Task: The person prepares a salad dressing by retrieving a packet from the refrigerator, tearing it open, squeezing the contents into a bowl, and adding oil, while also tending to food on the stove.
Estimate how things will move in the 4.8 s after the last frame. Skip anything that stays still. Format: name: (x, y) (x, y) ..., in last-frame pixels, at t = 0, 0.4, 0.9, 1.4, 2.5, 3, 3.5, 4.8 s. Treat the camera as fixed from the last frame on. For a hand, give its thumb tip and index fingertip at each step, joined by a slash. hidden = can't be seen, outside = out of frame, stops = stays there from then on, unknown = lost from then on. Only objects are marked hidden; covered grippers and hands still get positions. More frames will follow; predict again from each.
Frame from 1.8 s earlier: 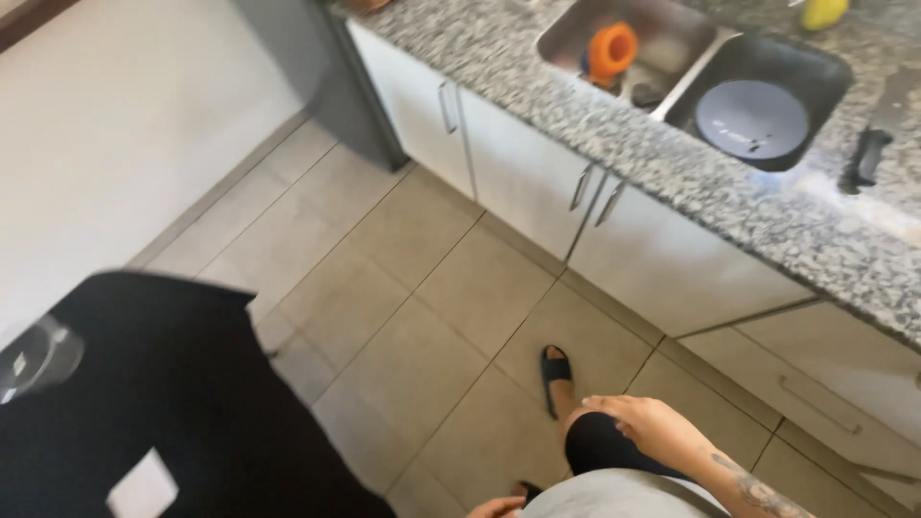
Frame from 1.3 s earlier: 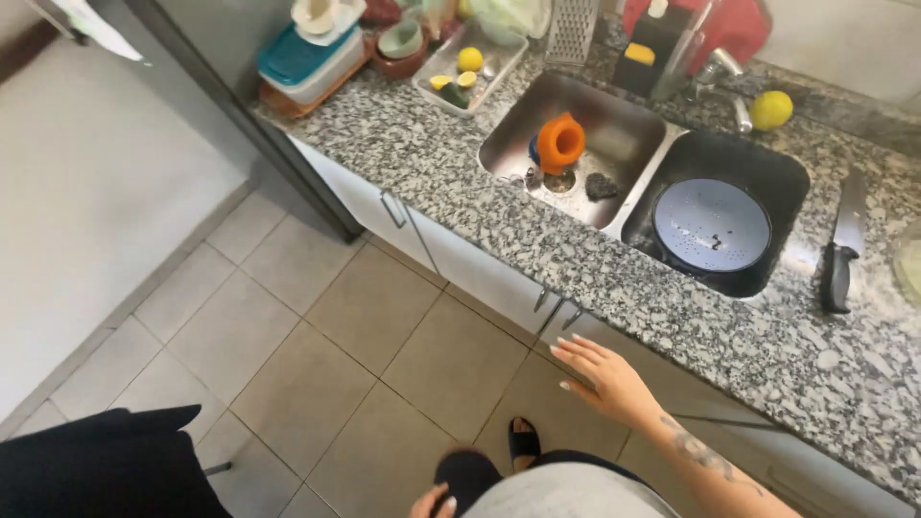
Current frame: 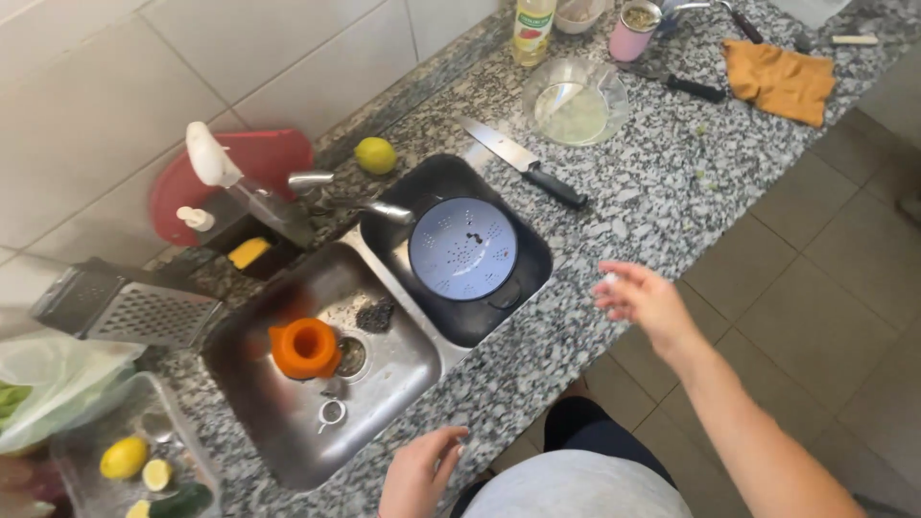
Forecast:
clear glass bowl: (574, 101) (576, 109) (584, 125) (631, 153) hidden hidden hidden hidden
left hand: (460, 447)/(465, 430) (547, 372)/(544, 360) (588, 375)/(583, 364) (597, 375)/(595, 364) outside unknown
right hand: (611, 280)/(600, 265) (614, 128)/(619, 122) (624, 149)/(627, 129) (666, 180)/(673, 165) outside outside outside outside

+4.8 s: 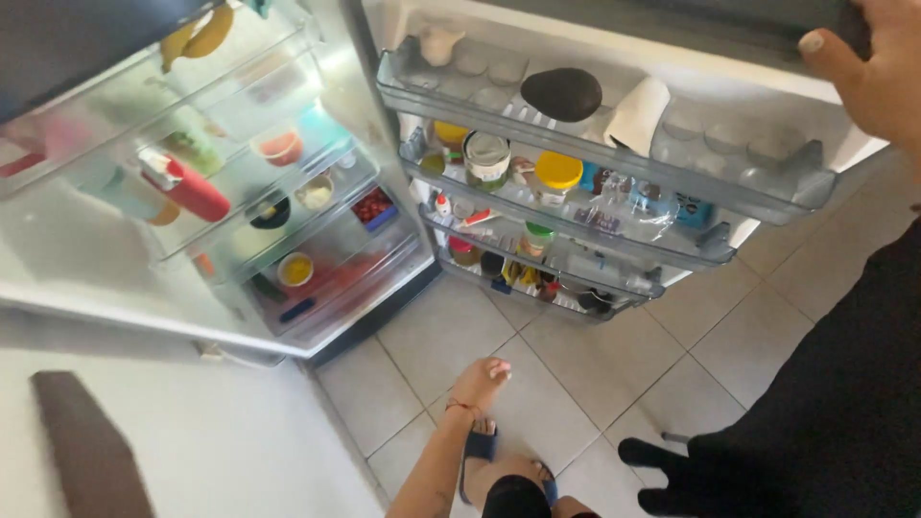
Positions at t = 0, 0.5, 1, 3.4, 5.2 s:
dark grey refrigerator door: (576, 158) (582, 159) (589, 159) (543, 223) hidden
yellow Natura packet: (515, 272) (511, 249) (556, 348) (789, 170) outside
small amber jar with yellow lid: (452, 138) (452, 138) (452, 138) hidden (623, 125)
small white screw cap: hidden hidden hidden (814, 98) outside
left hand: (503, 373)/(500, 384) (510, 256)/(500, 258) (551, 355)/(558, 361) (418, 164)/(406, 166) (619, 122)/(605, 129)

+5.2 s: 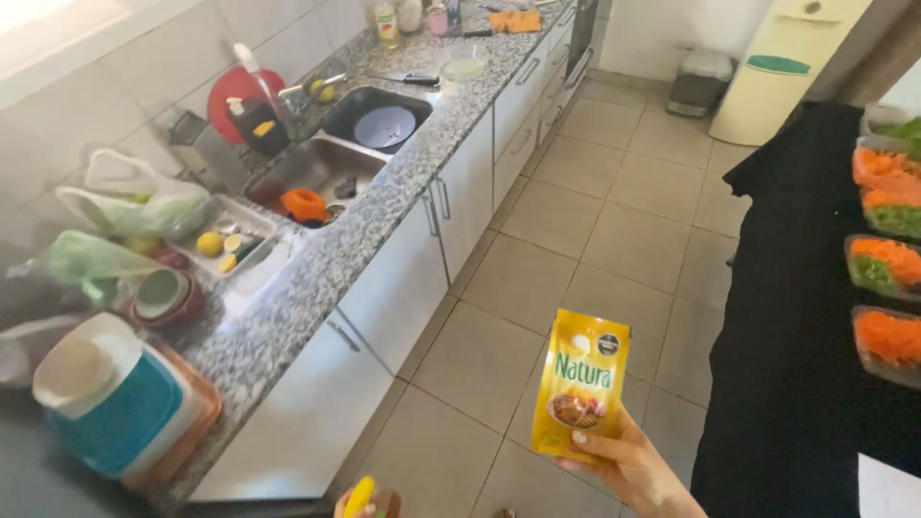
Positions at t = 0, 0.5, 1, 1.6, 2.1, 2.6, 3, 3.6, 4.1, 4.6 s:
yellow Natura packet: (581, 386) (652, 161) (621, 39) outside outside outside outside outside outside outside
small amber jar with yellow lid: (370, 502) (520, 181) (525, 87) outside outside outside outside stops
small white screw cap: (581, 342) (651, 130) (616, 18) outside outside outside outside outside outside outside
left hand: (381, 463)/(374, 468) (528, 161)/(531, 170) (530, 71)/(532, 76) outside outside outside outside outside outside outside
right hand: (577, 428)/(580, 392) (652, 164)/(650, 168) (631, 34)/(624, 47) outside outside outside outside outside outside outside

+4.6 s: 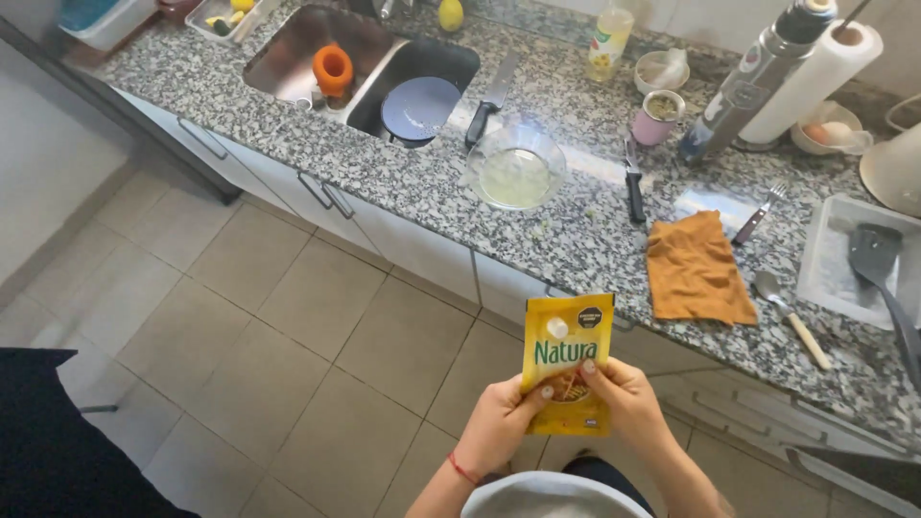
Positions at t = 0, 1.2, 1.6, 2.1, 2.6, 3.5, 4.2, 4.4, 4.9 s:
yellow Natura packet: (567, 364) (544, 141) (502, 143) (483, 197) (494, 161) (528, 157) (533, 155) (531, 154) (513, 151)
small white screw cap: (558, 328) (563, 106) (504, 143) (452, 176) (439, 156) stops
left hand: (554, 391)/(563, 388) (545, 129)/(532, 144) (526, 123)/(531, 112) (456, 175)/(443, 175) (500, 144)/(529, 123) (521, 161)/(525, 152) (526, 150)/(522, 148) (521, 148)/(522, 144) (507, 144)/(515, 153)
right hand: (586, 369)/(572, 368) (544, 117)/(542, 106) (525, 134)/(534, 127) (497, 184)/(517, 185) (508, 136)/(519, 147) (531, 162)/(530, 160) (533, 165)/(526, 163) (533, 168)/(526, 166) (473, 160)/(536, 140)

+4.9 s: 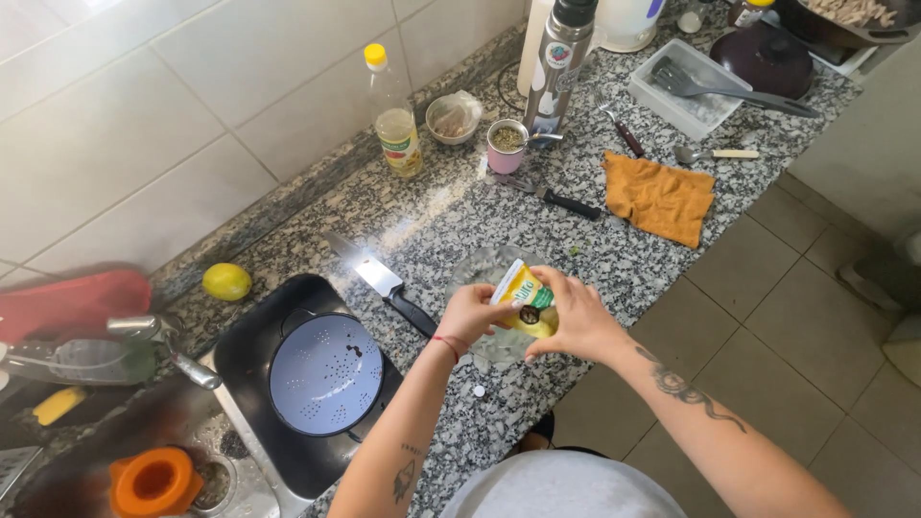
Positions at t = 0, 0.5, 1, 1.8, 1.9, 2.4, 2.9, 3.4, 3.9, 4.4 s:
yellow Natura packet: (527, 302) (534, 328) (534, 314) (541, 304) (550, 312) (550, 285) (530, 281) (523, 278) (544, 282) (540, 283)
left hand: (519, 305)/(508, 298) (533, 335)/(513, 316) (526, 288)/(513, 299) (534, 277)/(520, 282) (530, 274)/(509, 276) (531, 287)/(528, 263) (522, 281)/(517, 275) (517, 283)/(515, 276) (487, 385)/(474, 366) (480, 403)/(480, 384)
right hand: (525, 353)/(531, 272) (533, 340)/(527, 320) (528, 290)/(525, 298) (545, 275)/(548, 298) (538, 277)/(548, 277) (551, 293)/(538, 282) (550, 284)/(534, 282) (541, 294)/(532, 282) (564, 291)/(545, 280) (568, 293)/(545, 280)

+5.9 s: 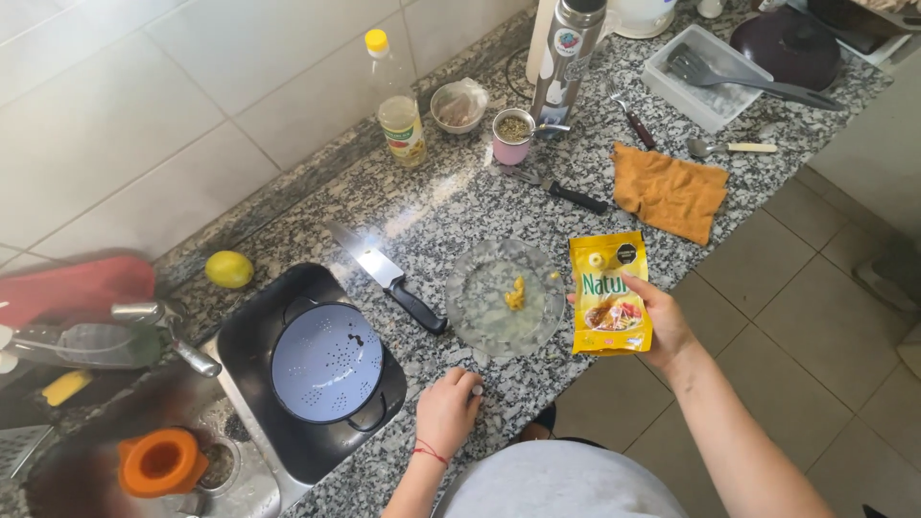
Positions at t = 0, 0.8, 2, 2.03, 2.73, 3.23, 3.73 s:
yellow Natura packet: (609, 292) (581, 350) (499, 308) (479, 291) (409, 219) stops
small white screw cap: (476, 390) (513, 343) (481, 266) (452, 254) hidden hidden hidden
plastic oil bottle with yellow cap: (397, 107) (397, 107) (397, 107) (397, 107) (397, 107) (476, 146) (606, 375)
left hand: (478, 393)/(480, 385) (516, 354)/(512, 344) (483, 323)/(485, 317) (469, 309)/(470, 306) (410, 127)/(374, 55) (500, 106)/(488, 91) (552, 314)/(563, 296)
right hand: (622, 276)/(589, 270) (579, 340)/(564, 332) (559, 300)/(538, 296) (569, 295)/(545, 283) (628, 408)/(615, 405) (663, 395)/(649, 382) (585, 407)/(609, 324)

